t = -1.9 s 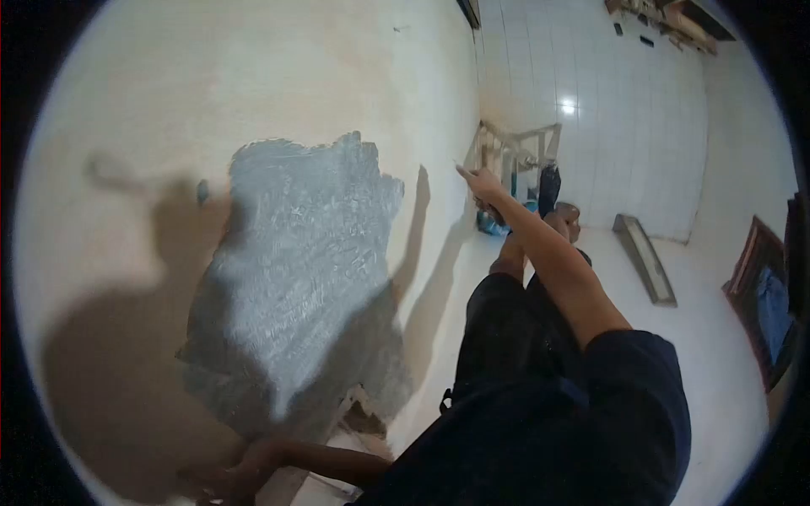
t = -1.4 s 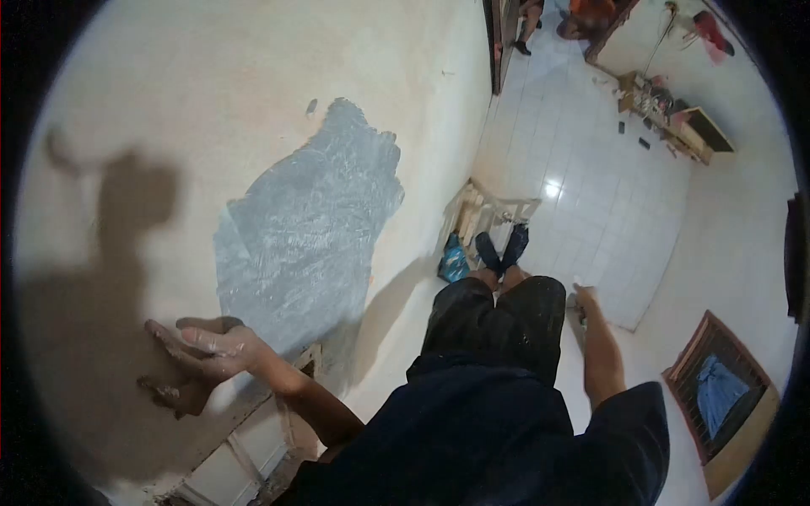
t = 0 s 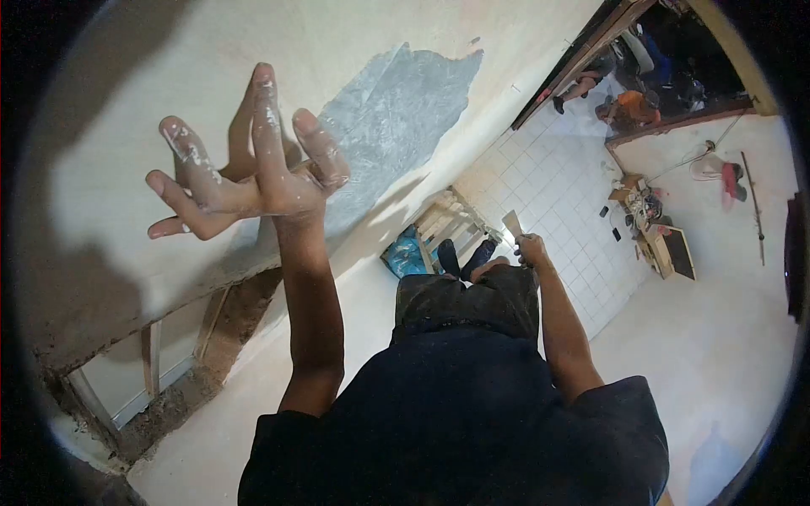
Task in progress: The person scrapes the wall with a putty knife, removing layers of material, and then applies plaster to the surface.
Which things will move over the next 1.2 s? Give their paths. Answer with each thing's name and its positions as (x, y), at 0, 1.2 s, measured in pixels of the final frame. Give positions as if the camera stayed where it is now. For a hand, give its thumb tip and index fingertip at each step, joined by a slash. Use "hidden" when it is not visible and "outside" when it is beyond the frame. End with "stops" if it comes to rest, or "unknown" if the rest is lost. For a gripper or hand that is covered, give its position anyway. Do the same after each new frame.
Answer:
left hand: (298, 110)/(259, 76) (294, 133)/(255, 103)

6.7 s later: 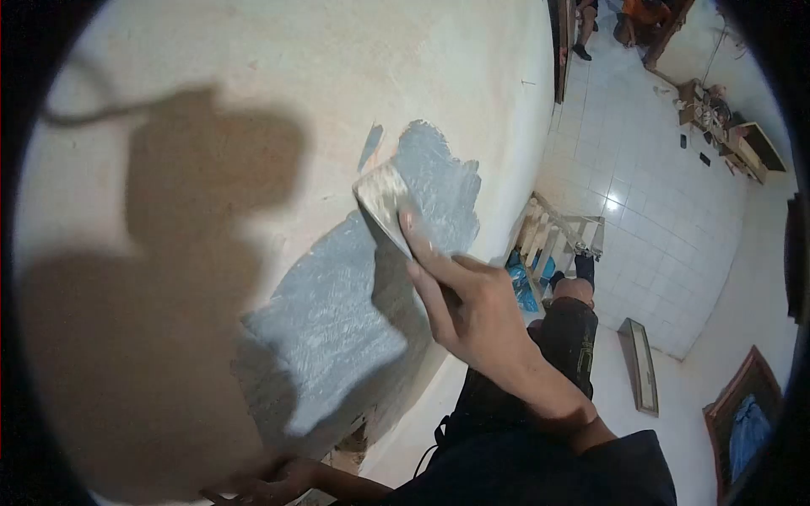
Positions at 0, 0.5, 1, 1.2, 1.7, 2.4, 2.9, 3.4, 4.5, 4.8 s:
metal putty knife with dark green handle: (411, 234) (419, 241) (414, 249) (417, 233) (419, 216) (423, 281) (428, 269) (436, 247) (417, 284) (433, 233)
right hand: (426, 273)/(415, 235) (420, 290)/(408, 277) (422, 296)/(411, 288) (414, 257)/(402, 247) (411, 248)/(397, 198) (409, 285)/(395, 232) (409, 269)/(400, 214) (418, 234)/(415, 162) (400, 289)/(387, 236) (411, 225)/(408, 163)

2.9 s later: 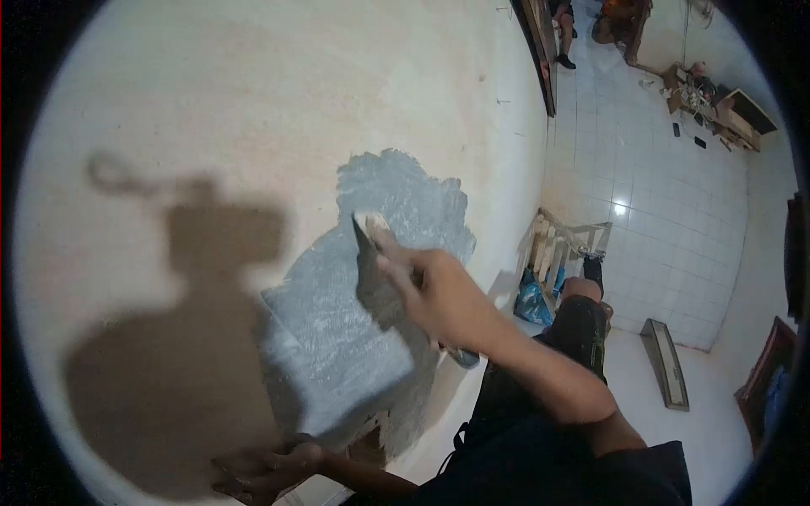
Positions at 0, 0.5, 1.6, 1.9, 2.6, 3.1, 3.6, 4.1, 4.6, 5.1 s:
metal putty knife with dark green handle: (399, 258) (397, 236) (390, 269) (398, 229) (560, 280) (495, 250) (406, 303) (371, 267) (407, 238) (386, 210)
left hand: (254, 453)/(210, 459) (258, 453)/(216, 465) (270, 465)/(223, 458) (266, 462)/(219, 459) (252, 455)/(223, 459) (264, 446)/(240, 446) (284, 474)/(276, 493) (301, 485)/(277, 481) (309, 462)/(295, 468) (286, 484)/(270, 482)
right hand: (382, 256)/(375, 220) (380, 226)/(377, 178) (375, 271)/(366, 235) (380, 224)/(375, 180) (544, 276)/(541, 284) (491, 247)/(477, 248) (401, 304)/(382, 263) (358, 268)/(359, 193) (409, 244)/(388, 192) (392, 223)/(398, 213)

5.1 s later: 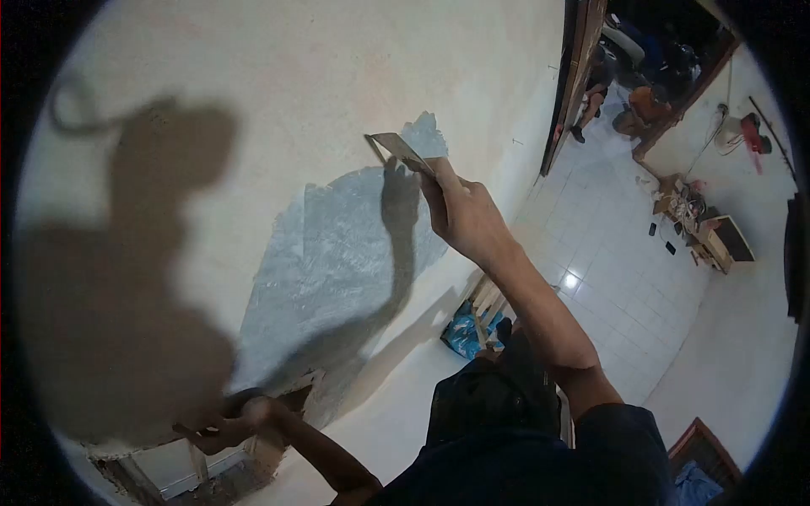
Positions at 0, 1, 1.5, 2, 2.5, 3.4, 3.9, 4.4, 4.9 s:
metal putty knife with dark green handle: (424, 171) (446, 223) (489, 227) (422, 183) (410, 192) (472, 230) (399, 206) (399, 191) (400, 204)
left hand: (205, 418)/(185, 413) (220, 442)/(189, 430) (206, 401)/(185, 417) (211, 410)/(191, 423) (209, 414)/(188, 427) (204, 431)/(176, 415) (203, 420)/(175, 422) (207, 418)/(179, 427) (210, 415)/(181, 427)
right hand: (424, 184)/(432, 178) (446, 233)/(455, 226) (487, 226)/(484, 192) (418, 192)/(434, 124) (402, 201)/(425, 134) (468, 216)/(463, 202) (392, 218)/(390, 193) (388, 205)/(389, 194) (385, 223)/(386, 201)

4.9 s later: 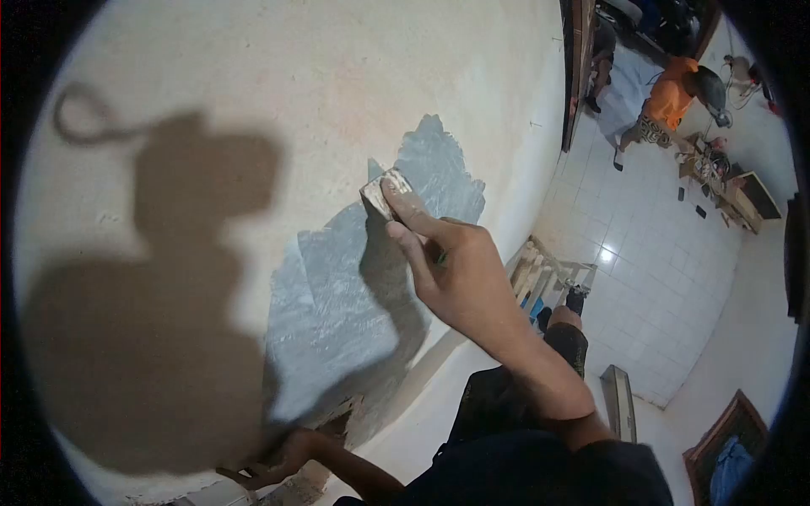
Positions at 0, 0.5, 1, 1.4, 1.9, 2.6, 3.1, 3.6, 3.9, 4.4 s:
metal putty knife with dark green handle: (415, 228) (494, 240) (448, 135) (445, 135) (488, 191) (442, 133) (423, 199) (513, 224) (500, 219) (421, 268)
left hand: (248, 460)/(222, 472) (250, 449)/(226, 466) (245, 468)/(222, 467) (235, 445)/(210, 448) (241, 446)/(214, 453) (232, 438)/(206, 446) (229, 440)/(202, 448) (254, 457)/(230, 476) (259, 456)/(235, 473) (256, 437)/(231, 451)
right hand: (400, 253)/(399, 225) (480, 237)/(468, 228) (441, 144)/(455, 146) (434, 146)/(450, 147) (478, 195)/(474, 183) (426, 113)/(453, 51) (408, 200)/(432, 121) (533, 192)/(491, 215) (515, 206)/(477, 184) (423, 287)/(410, 249)

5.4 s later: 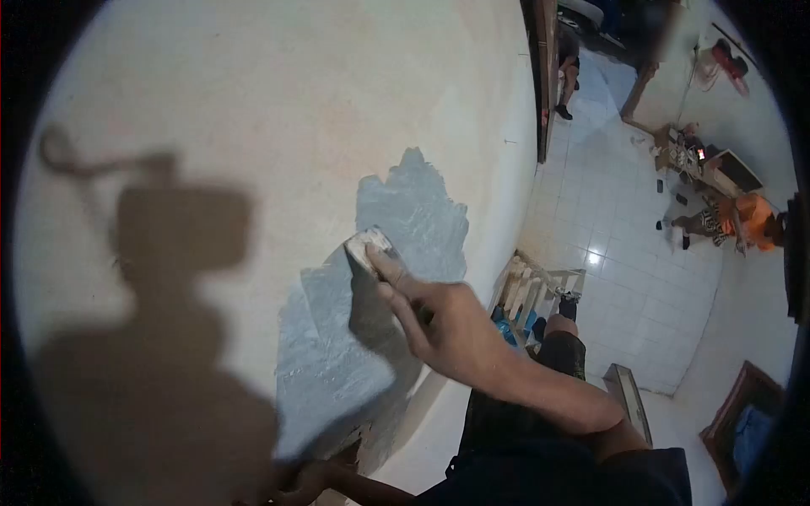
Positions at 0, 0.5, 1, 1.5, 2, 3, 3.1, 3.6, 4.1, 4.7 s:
metal putty knife with dark green handle: (400, 286) (419, 212) (426, 222) (442, 241) (494, 338) (441, 187) (437, 188) (458, 270) (428, 155) (483, 224)
left hand: (264, 471)/(240, 485) (264, 465)/(242, 479) (266, 471)/(244, 484) (273, 491)/(254, 502) (269, 493)/(253, 500) (258, 484)/(243, 493) (258, 495)/(245, 496) (263, 490)/(239, 501) (265, 503)/(235, 502) (255, 483)/(242, 494)
right hand: (392, 301)/(381, 266) (419, 238)/(414, 213) (421, 228)/(412, 207) (430, 242)/(423, 202) (486, 347)/(484, 326) (440, 179)/(440, 107) (436, 183)/(440, 111) (455, 279)/(445, 211) (438, 184)/(418, 117) (484, 240)/(457, 196)

